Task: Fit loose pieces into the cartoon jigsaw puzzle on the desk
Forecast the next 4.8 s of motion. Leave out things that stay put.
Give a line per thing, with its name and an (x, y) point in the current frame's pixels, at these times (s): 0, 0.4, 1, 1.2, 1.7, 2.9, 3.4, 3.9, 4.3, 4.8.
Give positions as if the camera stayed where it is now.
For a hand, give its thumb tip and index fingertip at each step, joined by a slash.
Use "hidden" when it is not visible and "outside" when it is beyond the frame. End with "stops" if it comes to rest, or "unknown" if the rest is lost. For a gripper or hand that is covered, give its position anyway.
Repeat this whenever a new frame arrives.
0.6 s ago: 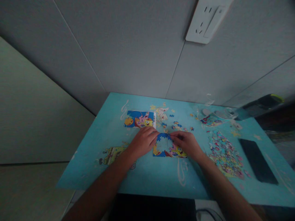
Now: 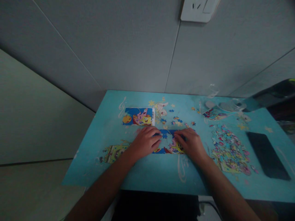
left hand: (161, 141)/(162, 139) (162, 145)/(165, 140) (162, 143)/(165, 140) (159, 139)/(164, 136) (155, 134)/(158, 132) (158, 137)/(160, 134) (157, 137)/(160, 134) (157, 137)/(160, 135) (157, 137)/(160, 135) (157, 138)/(165, 132)
right hand: (176, 136)/(174, 135) (168, 142)/(165, 141) (170, 140)/(167, 139) (174, 137)/(172, 135) (174, 137)/(171, 137) (168, 136)/(166, 136) (168, 137)/(166, 136) (167, 143)/(165, 136) stops

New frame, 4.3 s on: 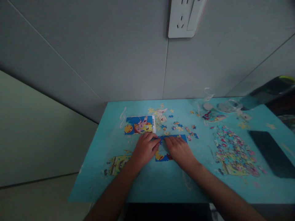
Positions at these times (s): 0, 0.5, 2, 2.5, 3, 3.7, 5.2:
right hand: (170, 147)/(166, 142) (170, 147)/(166, 142) (171, 144)/(167, 141) (166, 144)/(167, 142) (168, 141)/(167, 141) (169, 140)/(167, 141) (167, 138)/(166, 139)

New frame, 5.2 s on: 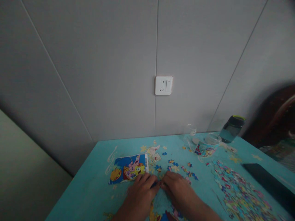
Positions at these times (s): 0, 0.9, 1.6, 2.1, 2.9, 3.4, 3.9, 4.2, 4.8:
blue and orange jigsaw piece: hidden hidden hidden hidden (170, 163) (168, 169) (159, 185) stops
left hand: (154, 190)/(161, 186) (151, 189)/(162, 184) (155, 191)/(162, 185) (157, 192)/(161, 186) (154, 190)/(160, 187) (149, 186)/(155, 184) (161, 192)/(162, 178) (163, 188)/(164, 179) (157, 186)/(159, 178)
right hand: (164, 184)/(163, 187) (183, 166)/(178, 161) (164, 167)/(163, 161) (163, 170)/(159, 169) (174, 167)/(168, 161) (170, 173)/(166, 166) (165, 183)/(163, 180) (165, 187)/(157, 181) (163, 186)/(158, 183)

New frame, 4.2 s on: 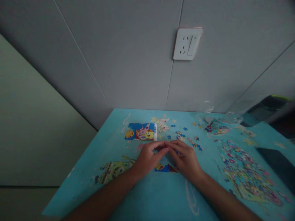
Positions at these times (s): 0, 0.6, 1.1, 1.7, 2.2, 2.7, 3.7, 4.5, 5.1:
blue and orange jigsaw piece: (165, 147) (164, 146) (164, 147) (163, 150) (164, 153) (162, 151) (164, 155) (166, 159) (169, 161)
left hand: (168, 149)/(170, 144) (163, 146)/(165, 142) (164, 150)/(167, 145) (162, 148)/(163, 149) (162, 154)/(161, 157) (160, 151)/(158, 157) (163, 156)/(158, 162) (165, 159)/(159, 166) (167, 159)/(165, 161)
right hand: (170, 149)/(164, 143) (169, 148)/(164, 144) (167, 151)/(163, 145) (167, 152)/(162, 148) (167, 154)/(164, 153) (172, 146)/(170, 144) (184, 144)/(191, 150) (183, 147)/(188, 152) (181, 148)/(186, 153)

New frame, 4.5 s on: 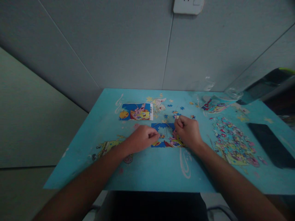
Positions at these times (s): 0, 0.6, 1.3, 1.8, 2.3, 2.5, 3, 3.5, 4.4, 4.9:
blue and orange jigsaw piece: (162, 136) (165, 138) (164, 134) (158, 128) (160, 129) stops
left hand: (161, 136)/(155, 143) (163, 136)/(161, 138) (162, 132)/(158, 139) (157, 125)/(156, 133) (159, 129)/(158, 134) (159, 130)/(157, 135) (158, 131)/(157, 136) (159, 132)/(157, 137) (157, 131)/(159, 128) (159, 133)/(160, 127)
right hand: (179, 124)/(184, 128) (177, 126)/(182, 129) (174, 125)/(181, 129) (163, 129)/(167, 133) (162, 131)/(164, 136) (162, 132)/(163, 136) (162, 133)/(163, 137) (162, 132)/(163, 135) (162, 132)/(165, 137) (164, 129)/(164, 133)

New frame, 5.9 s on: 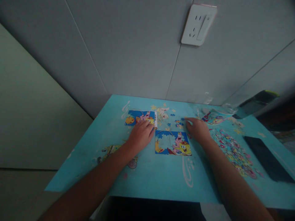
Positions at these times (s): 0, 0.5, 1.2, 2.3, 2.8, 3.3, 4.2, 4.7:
yellow jigsaw piece: hidden hidden hidden (164, 140) (160, 145) stops
left hand: (154, 130)/(154, 129) (151, 131)/(153, 129) (151, 131)/(153, 130) (153, 132)/(154, 130) (156, 136)/(152, 139) (156, 139)/(151, 142) (160, 146)/(151, 146) (159, 147)/(152, 149)
right hand: (188, 122)/(185, 119) (195, 122)/(192, 119) (193, 122)/(190, 118) (167, 139)/(165, 140) (163, 144)/(161, 146) (163, 144)/(161, 145) (173, 135)/(169, 134) (169, 139)/(165, 140)

